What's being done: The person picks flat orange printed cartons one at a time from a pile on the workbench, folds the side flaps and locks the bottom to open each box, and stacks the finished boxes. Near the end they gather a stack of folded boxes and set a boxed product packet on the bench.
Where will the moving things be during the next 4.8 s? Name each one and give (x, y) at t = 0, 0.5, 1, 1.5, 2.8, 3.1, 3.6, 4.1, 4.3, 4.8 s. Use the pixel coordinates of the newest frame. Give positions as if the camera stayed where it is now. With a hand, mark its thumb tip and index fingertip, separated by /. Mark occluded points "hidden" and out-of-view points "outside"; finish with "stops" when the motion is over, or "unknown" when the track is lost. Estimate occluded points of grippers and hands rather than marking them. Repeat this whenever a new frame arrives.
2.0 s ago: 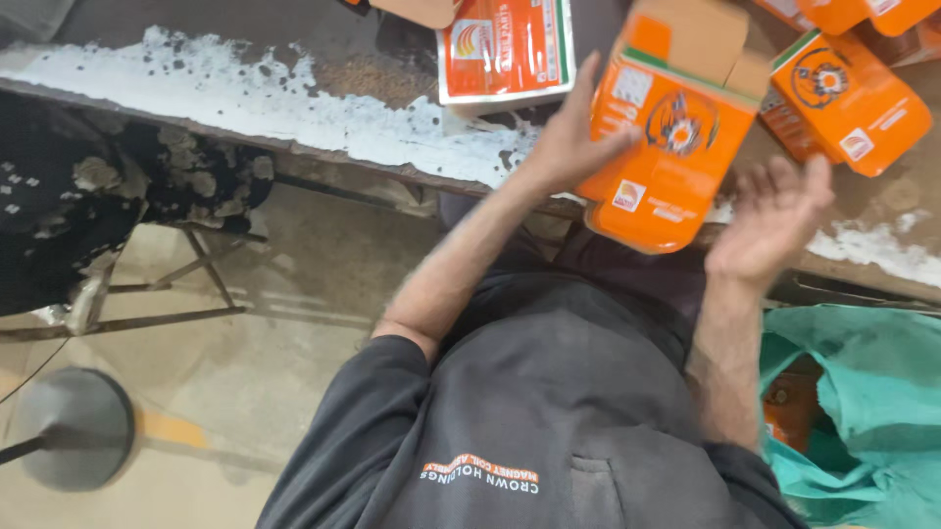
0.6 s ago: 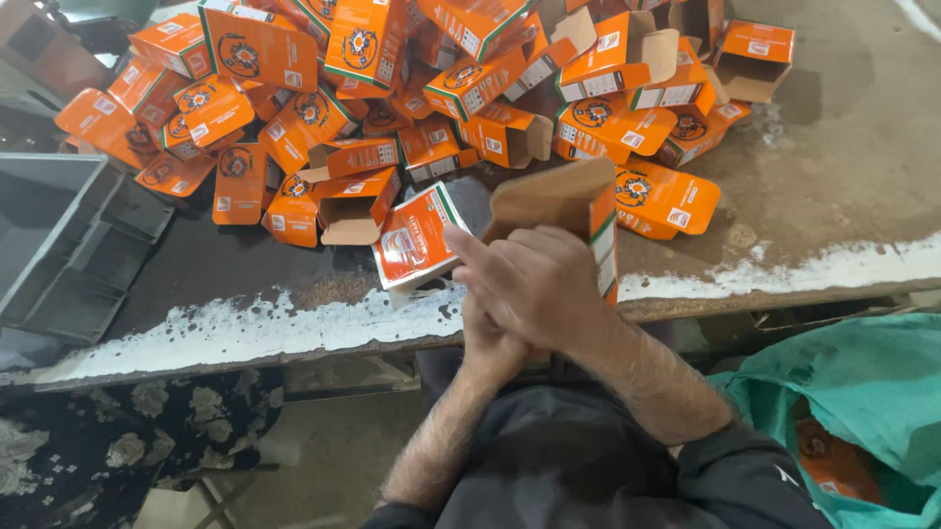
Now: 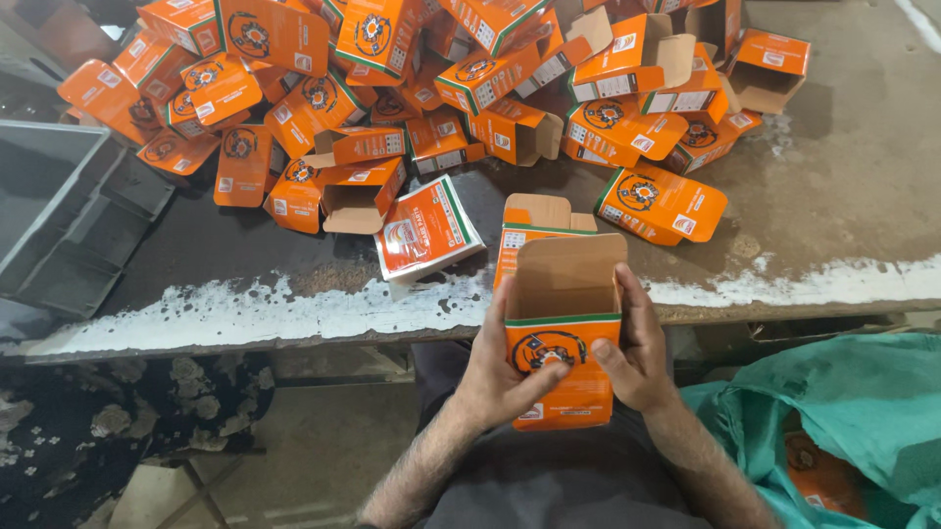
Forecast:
orange printed carton: (563, 335) (560, 368) (551, 363) (559, 383) (574, 390) (571, 387) (560, 377) (555, 376) (569, 360) hidden
left hand: (563, 366)/(510, 278) (555, 379)/(530, 340) (546, 373)/(491, 283) (563, 407)/(530, 312) (554, 396)/(535, 328) (550, 389)/(532, 325) (528, 374)/(503, 319) (526, 376)/(500, 319) (498, 361)/(459, 303) (509, 367)/(480, 310)
right hand: (597, 343)/(620, 271) (597, 357)/(591, 342) (594, 375)/(590, 359) (565, 384)/(561, 352) (602, 379)/(589, 349) (586, 398)/(571, 353) (600, 381)/(593, 350) (590, 377)/(578, 343) (617, 351)/(601, 308) (618, 185)/(615, 171)

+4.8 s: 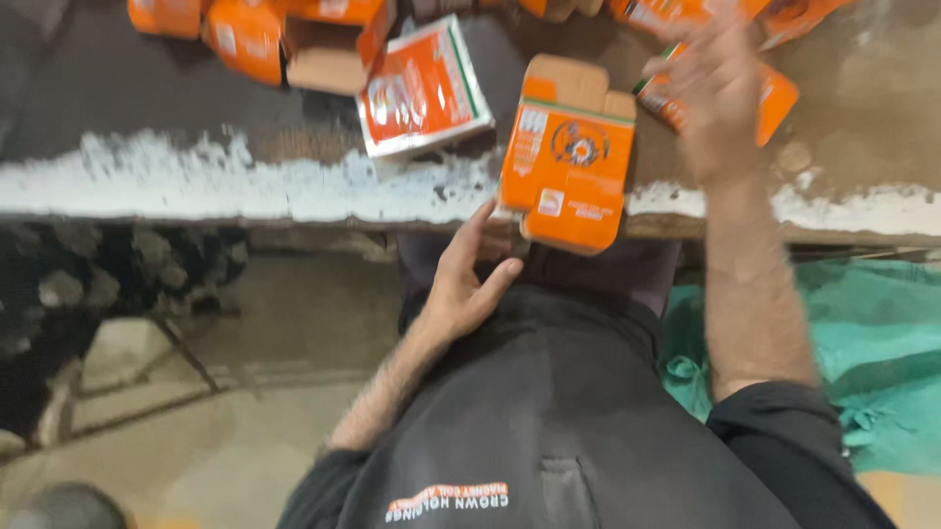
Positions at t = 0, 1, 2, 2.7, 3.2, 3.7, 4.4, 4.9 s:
orange printed carton: (570, 156) (574, 151) (574, 242) (573, 263) (561, 279) (561, 283) stops
left hand: (517, 264)/(491, 198) (577, 183)/(529, 114) (564, 279)/(520, 169) (558, 252)/(535, 188) (564, 289)/(528, 173) (565, 277)/(534, 186) (550, 300)/(529, 219) (545, 288)/(520, 213)
right hand: (693, 50)/(691, 29) (531, 90)/(549, 38) (609, 253)/(651, 169) (626, 265)/(673, 250) (586, 285)/(589, 250) (572, 287)/(572, 250) (606, 282)/(603, 245) (593, 303)/(579, 255)

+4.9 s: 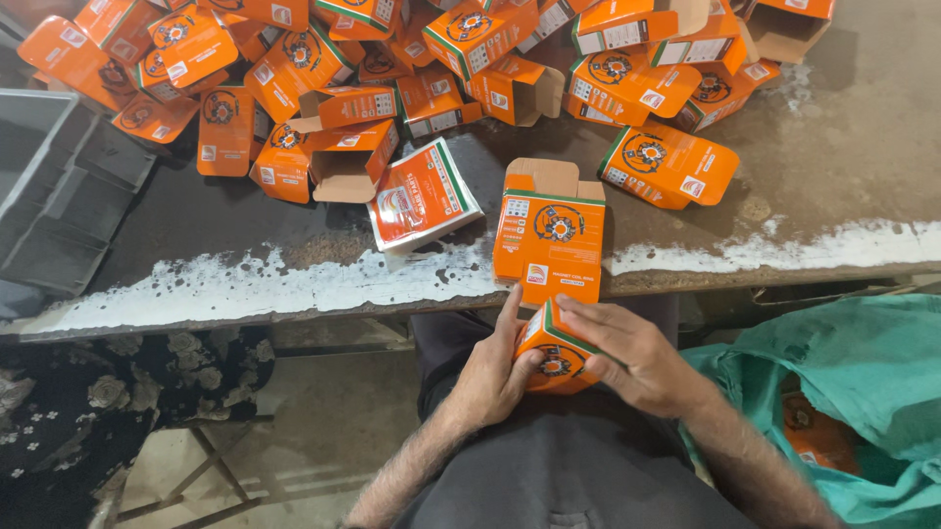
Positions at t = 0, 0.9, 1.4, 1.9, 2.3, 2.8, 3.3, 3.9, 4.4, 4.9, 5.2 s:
orange printed carton: (560, 348) (542, 337) (545, 164) (553, 157) (558, 152) (564, 147) stops
orange printed carton: (550, 231) (550, 231) (550, 231) (550, 231) (547, 227) (573, 190) (561, 296) (580, 324) (578, 367) (676, 431) (651, 395)
left hand: (542, 352)/(511, 287) (513, 339)/(477, 288) (476, 330)/(446, 281) (545, 310)/(524, 257) (557, 271)/(513, 223) (518, 264)/(509, 238) (536, 322)/(487, 247) (541, 340)/(522, 301) (510, 343)/(484, 308) (555, 384)/(527, 337) (561, 367)/(520, 297)
right hand: (584, 361)/(563, 318) (584, 344)/(568, 301) (603, 151)/(583, 136) (547, 221)/(550, 185) (526, 203)/(536, 162) (445, 232)/(440, 172) (561, 292)/(583, 228) (588, 316)/(583, 311) outside (581, 326)/(557, 292) (614, 412)/(582, 329)

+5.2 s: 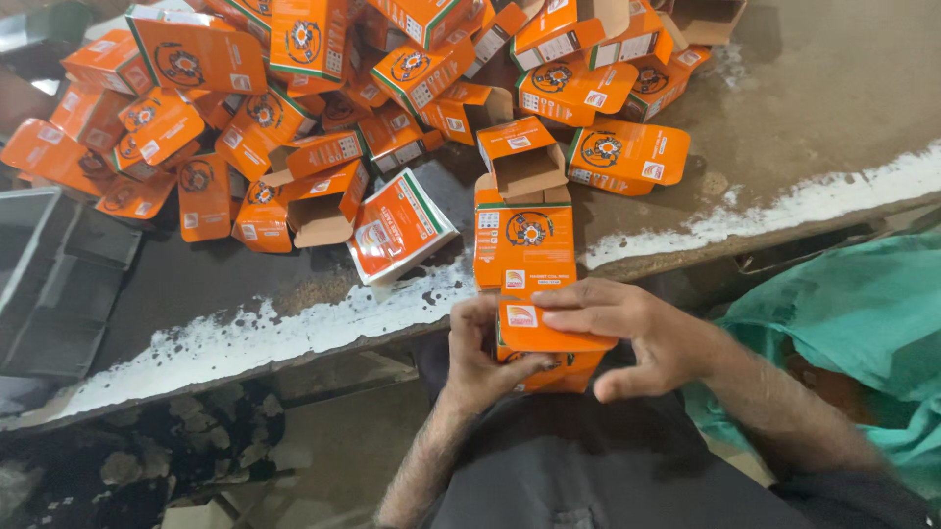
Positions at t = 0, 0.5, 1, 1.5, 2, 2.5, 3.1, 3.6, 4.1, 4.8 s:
orange printed carton: (522, 156) (522, 156) (522, 156) (522, 156) (522, 156) (522, 156) (522, 156) (504, 131) (507, 109) (507, 109)
orange printed carton: (550, 341) (552, 348) (557, 341) (554, 343) (522, 337) (489, 317) hidden hidden hidden hidden
orange printed carton: (525, 238) (525, 238) (525, 238) (525, 238) (525, 238) (525, 238) (525, 238) (525, 238) (517, 232) (518, 216)
left hand: (551, 361)/(501, 300) (571, 374)/(508, 278) (567, 368)/(522, 296) (578, 374)/(532, 294) (555, 349)/(506, 282) (518, 347)/(493, 266) (491, 203)/(454, 156) (553, 272)/(506, 223) (556, 271)/(505, 220) (520, 242)/(481, 207)
right hand: (601, 392)/(556, 318) (571, 362)/(552, 322) (590, 351)/(576, 313) (625, 337)/(600, 309) (592, 343)/(568, 300) (625, 224)/(623, 210) (608, 237)/(610, 224) (503, 190)/(493, 180) (524, 218)/(521, 188) (467, 202)/(458, 157)

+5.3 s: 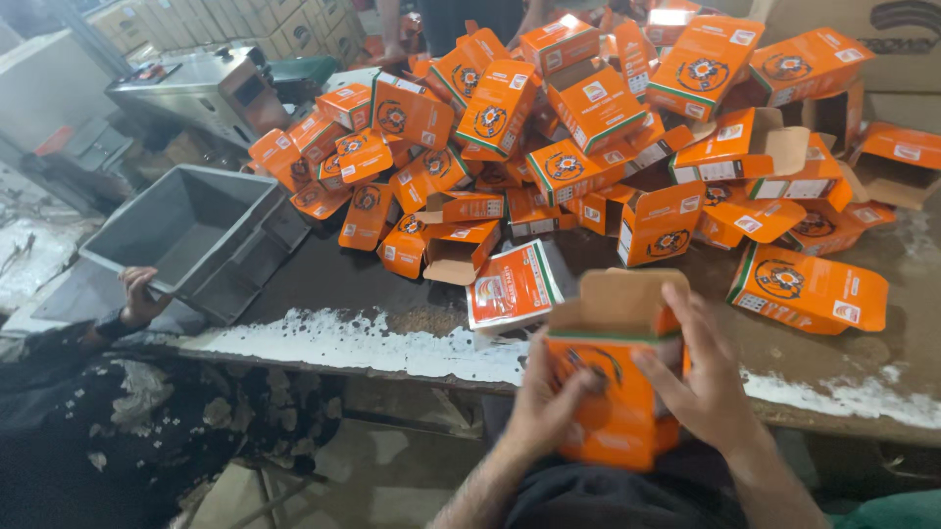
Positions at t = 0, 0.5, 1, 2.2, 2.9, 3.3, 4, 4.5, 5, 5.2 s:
orange printed carton: (610, 375) (656, 444) (640, 436) (648, 469) (647, 470) (628, 448) (624, 450) (652, 454) hidden hidden
left hand: (592, 378)/(569, 326) (653, 463)/(630, 373) (638, 430)/(612, 368) (635, 477)/(612, 393) (633, 476)/(611, 393) (601, 454)/(574, 385) (596, 452)/(565, 389) (525, 434)/(513, 372) (564, 442)/(544, 386) (593, 467)/(576, 401)
right hand: (641, 351)/(676, 284) (727, 442)/(699, 385) (706, 444)/(733, 423) (675, 474)/(665, 434) (674, 485)/(654, 436) (673, 468)/(666, 432) (670, 481)/(665, 431) (693, 430)/(678, 369) (744, 266)/(739, 254) (691, 321)/(687, 296)

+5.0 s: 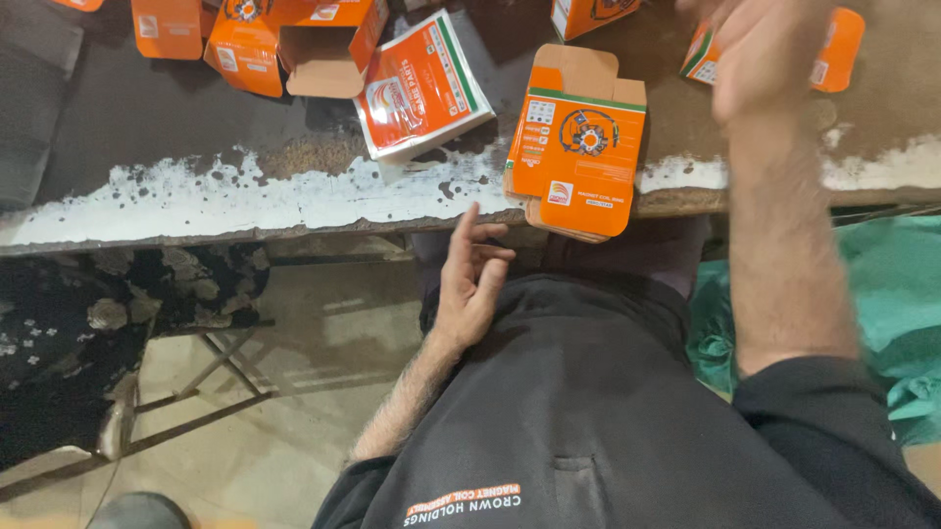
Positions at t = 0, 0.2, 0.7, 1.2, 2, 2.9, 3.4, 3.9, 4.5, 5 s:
orange printed carton: (578, 143) (578, 143) (581, 143) (611, 106) (584, 256) (588, 288) (582, 287) (561, 285) (581, 303) (565, 288)
left hand: (503, 263)/(474, 205) (534, 281)/(512, 217) (591, 185)/(558, 120) (553, 180)/(524, 127) (570, 278)/(542, 196) (566, 291)/(517, 187) (535, 272)/(506, 197) (500, 257)/(494, 188) (530, 284)/(508, 206) (517, 266)/(502, 183)
right hand: (722, 6)/outside (643, 98)/(641, 63) (570, 119)/(571, 73) (491, 121)/(495, 40) (616, 242)/(610, 202) (591, 298)/(600, 261) (568, 294)/(574, 258) (570, 314)/(572, 276) (605, 294)/(602, 255) (581, 315)/(574, 264)

